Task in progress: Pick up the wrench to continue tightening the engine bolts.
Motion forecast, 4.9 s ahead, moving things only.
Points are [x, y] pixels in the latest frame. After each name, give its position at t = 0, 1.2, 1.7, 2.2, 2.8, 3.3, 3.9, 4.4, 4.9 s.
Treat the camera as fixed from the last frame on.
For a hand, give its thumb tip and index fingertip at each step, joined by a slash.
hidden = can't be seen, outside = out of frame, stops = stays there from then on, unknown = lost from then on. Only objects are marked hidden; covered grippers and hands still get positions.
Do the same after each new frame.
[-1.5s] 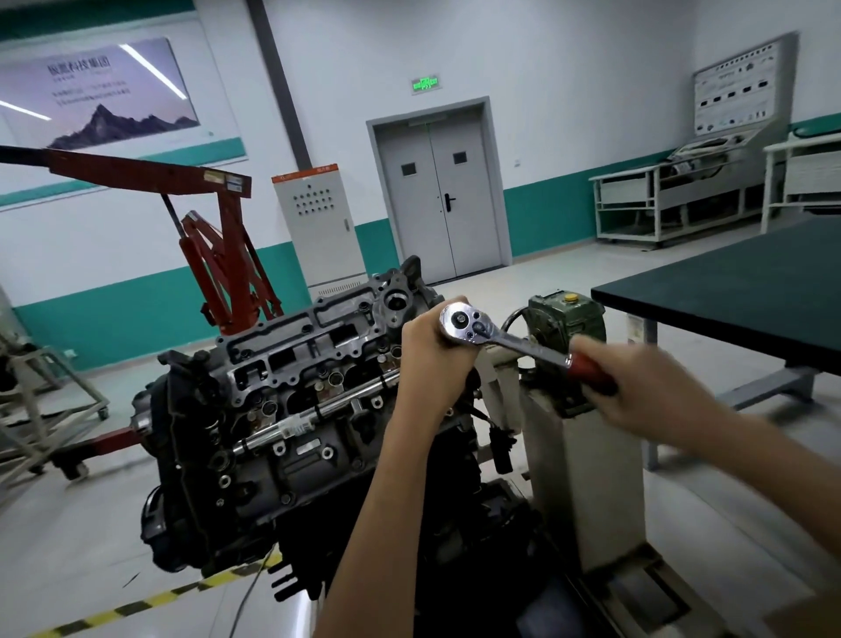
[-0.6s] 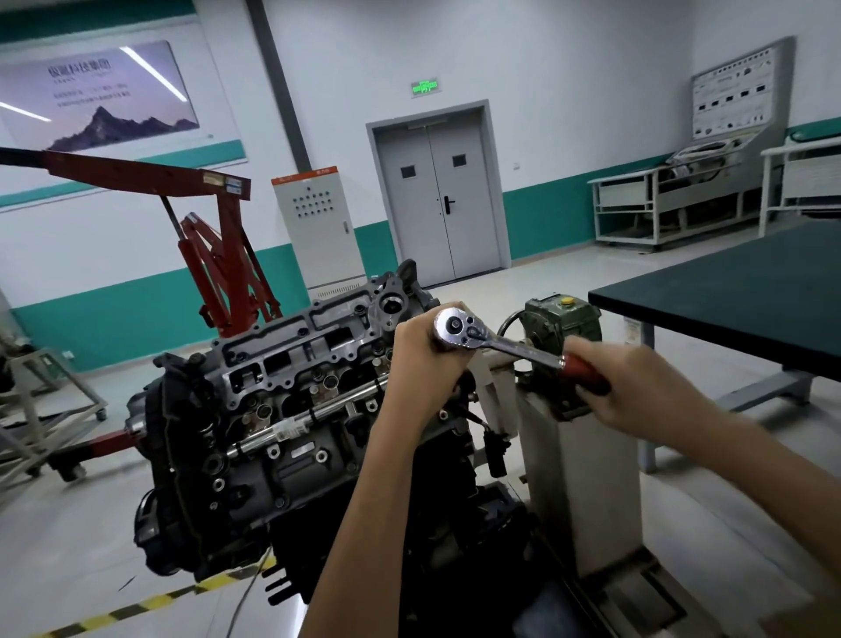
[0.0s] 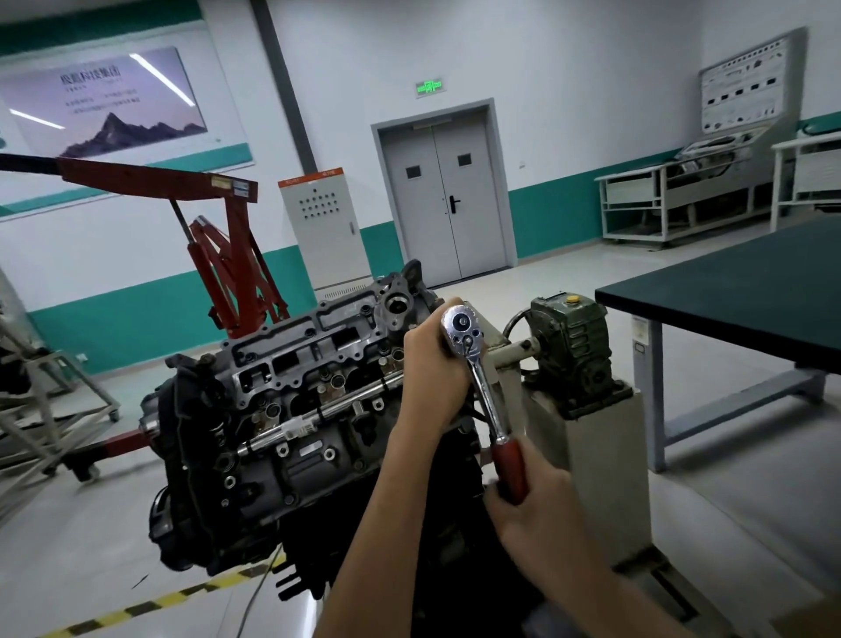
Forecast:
chrome ratchet wrench with red handle: [488, 403] [525, 344] [496, 402] [525, 370] [536, 346] [470, 409] [520, 356] [511, 379] [489, 396]
left hand: [472, 340]/[469, 344] [484, 337]/[476, 341] [486, 332]/[468, 342] [496, 344]/[480, 342] [493, 346]/[484, 348] [474, 333]/[467, 341] [487, 342]/[473, 342] [464, 342]/[465, 349] [471, 336]/[466, 334]
right hand: [486, 485]/[488, 473] [578, 385]/[567, 361] [500, 489]/[495, 463] [558, 432]/[549, 398] [594, 389]/[579, 361] [452, 501]/[457, 493] [565, 406]/[553, 374] [545, 450]/[531, 422] [493, 481]/[495, 461]

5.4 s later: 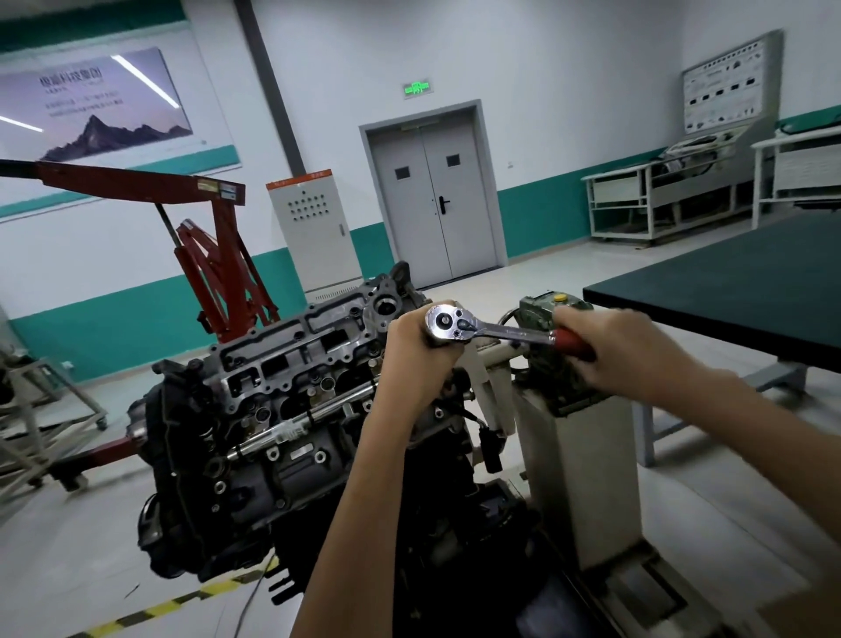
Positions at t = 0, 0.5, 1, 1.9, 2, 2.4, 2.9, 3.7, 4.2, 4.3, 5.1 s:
chrome ratchet wrench with red handle: [511, 333] [463, 399] [509, 340] [514, 344] [503, 375] [491, 382] [501, 383] [498, 366] [508, 352] [509, 327] [514, 335]
right hand: [574, 362]/[559, 336] [460, 492]/[463, 483] [562, 375]/[546, 352] [565, 380]/[550, 358] [532, 439]/[521, 414] [521, 457]/[511, 431] [529, 453]/[520, 419] [532, 424]/[521, 398] [565, 403]/[548, 378] [583, 347]/[562, 323] [580, 367]/[564, 340]

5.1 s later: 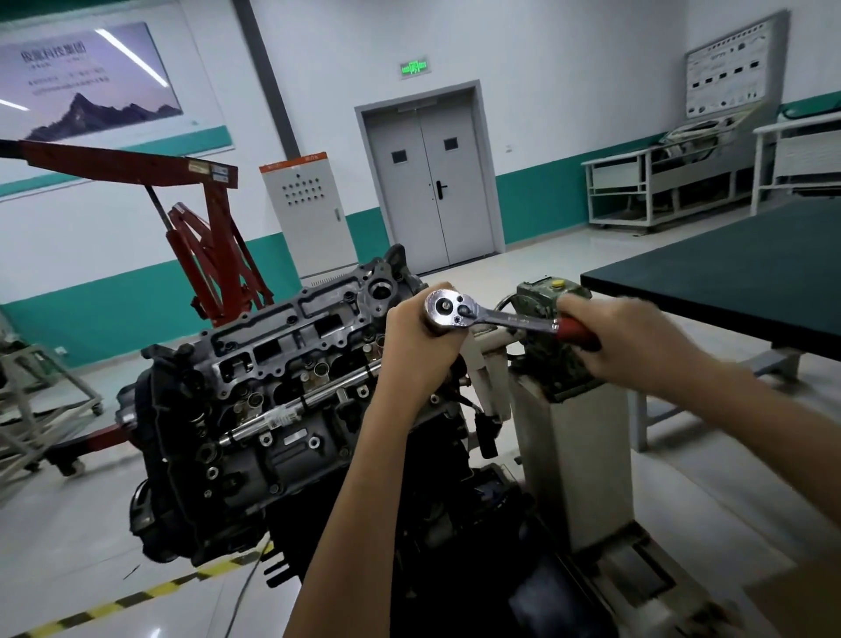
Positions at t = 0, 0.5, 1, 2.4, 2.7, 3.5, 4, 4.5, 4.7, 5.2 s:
chrome ratchet wrench with red handle: [511, 320] [459, 385] [504, 320] [499, 366] [512, 327] [505, 309] [472, 384] [504, 342] [469, 387] [511, 307]
left hand: [464, 325]/[463, 329] [461, 314]/[452, 320] [461, 322]/[462, 323] [455, 329]/[448, 338] [465, 327]/[459, 331] [459, 320]/[458, 329] [447, 321]/[444, 334] [459, 326]/[454, 328] [467, 315]/[456, 325] [467, 322]/[465, 327]
right hand: [578, 352]/[562, 324] [451, 476]/[457, 471] [566, 348]/[553, 326] [531, 434]/[519, 400] [566, 364]/[550, 338] [568, 328]/[550, 303] [480, 471]/[471, 451] [546, 391]/[534, 366] [458, 476]/[463, 469] [577, 325]/[559, 301]

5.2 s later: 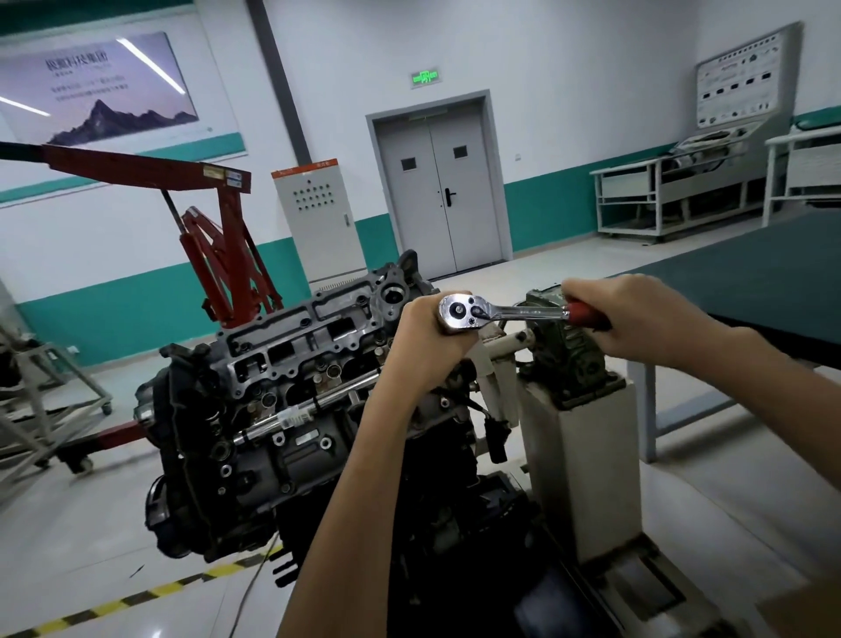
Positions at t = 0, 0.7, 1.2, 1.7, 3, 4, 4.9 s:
chrome ratchet wrench with red handle: [523, 313] [515, 345] [496, 387] [523, 321] [476, 387] [479, 388] [495, 386]
left hand: [480, 327]/[478, 331] [464, 328]/[469, 334] [479, 319]/[474, 322] [480, 325]/[468, 332] [469, 321]/[462, 326] [465, 322]/[460, 327] [471, 326]/[466, 333]
right hand: [589, 332]/[571, 308] [559, 403]/[542, 375] [499, 467]/[497, 450] [587, 349]/[571, 319] [477, 474]/[476, 462] [483, 474]/[482, 462] [504, 469]/[496, 447]

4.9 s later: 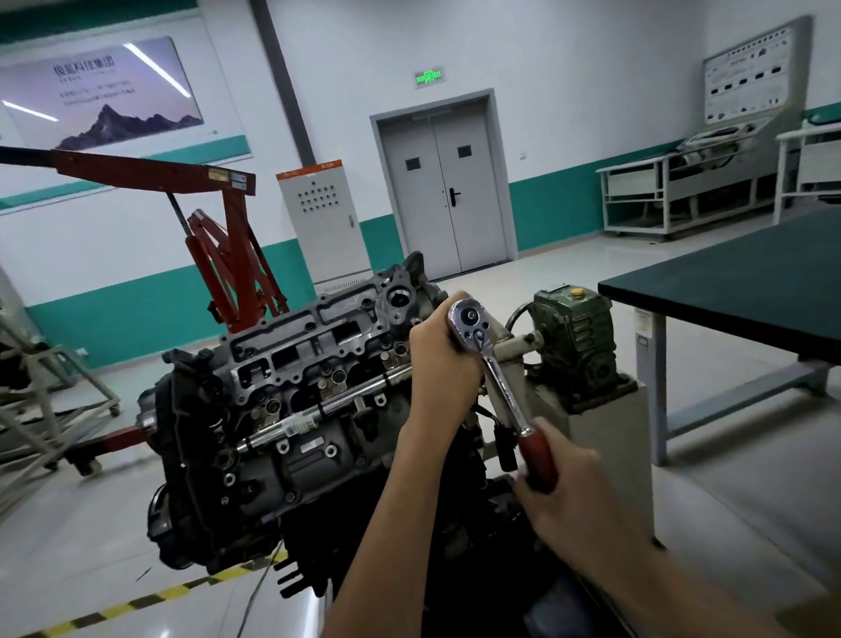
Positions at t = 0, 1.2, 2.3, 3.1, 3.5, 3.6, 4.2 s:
chrome ratchet wrench with red handle: [506, 393] [529, 318] [500, 394] [509, 387] [525, 351] [529, 327] [506, 391]
right hand: [516, 480]/[508, 458] [596, 345]/[577, 317] [505, 477]/[502, 454] [523, 465]/[518, 442] [575, 410]/[565, 377] [598, 355]/[582, 324] [524, 474]/[514, 442]

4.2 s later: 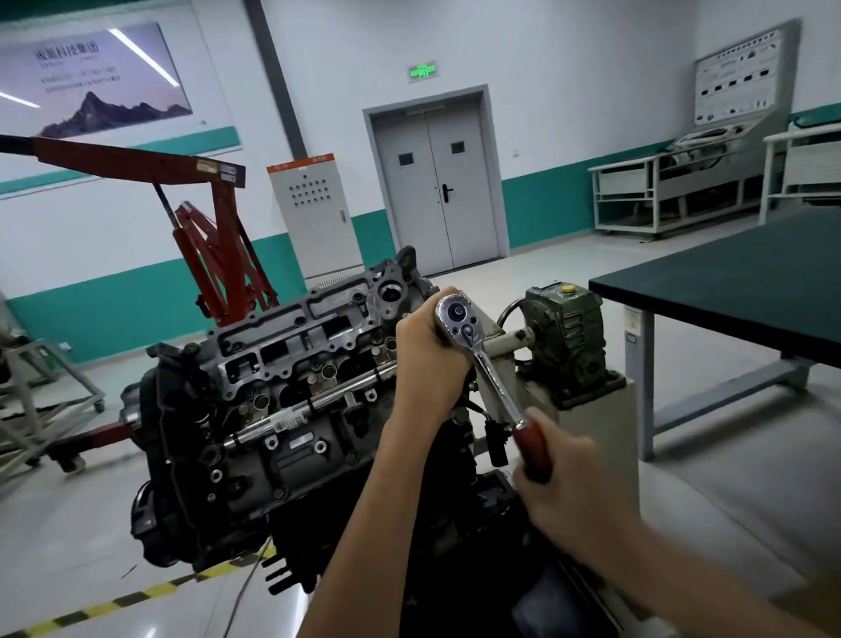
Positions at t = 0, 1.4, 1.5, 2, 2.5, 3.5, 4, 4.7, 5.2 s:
chrome ratchet wrench with red handle: [497, 387] [498, 386] [476, 393] [522, 325] [501, 385] [525, 333] [481, 396] [496, 382] [526, 314]
left hand: [468, 333]/[469, 332] [482, 334]/[477, 322] [474, 330]/[469, 322] [483, 333]/[480, 329] [474, 334]/[471, 331] [487, 329]/[469, 335] [477, 329]/[465, 335] [477, 333]/[468, 325] [485, 325]/[475, 332]
right hand: [514, 469]/[504, 437] [507, 467]/[502, 447] [463, 485]/[471, 480] [588, 360]/[574, 331] [519, 471]/[507, 449] [587, 378]/[568, 347] [475, 490]/[474, 480] [508, 466]/[501, 437] [594, 330]/[579, 302]

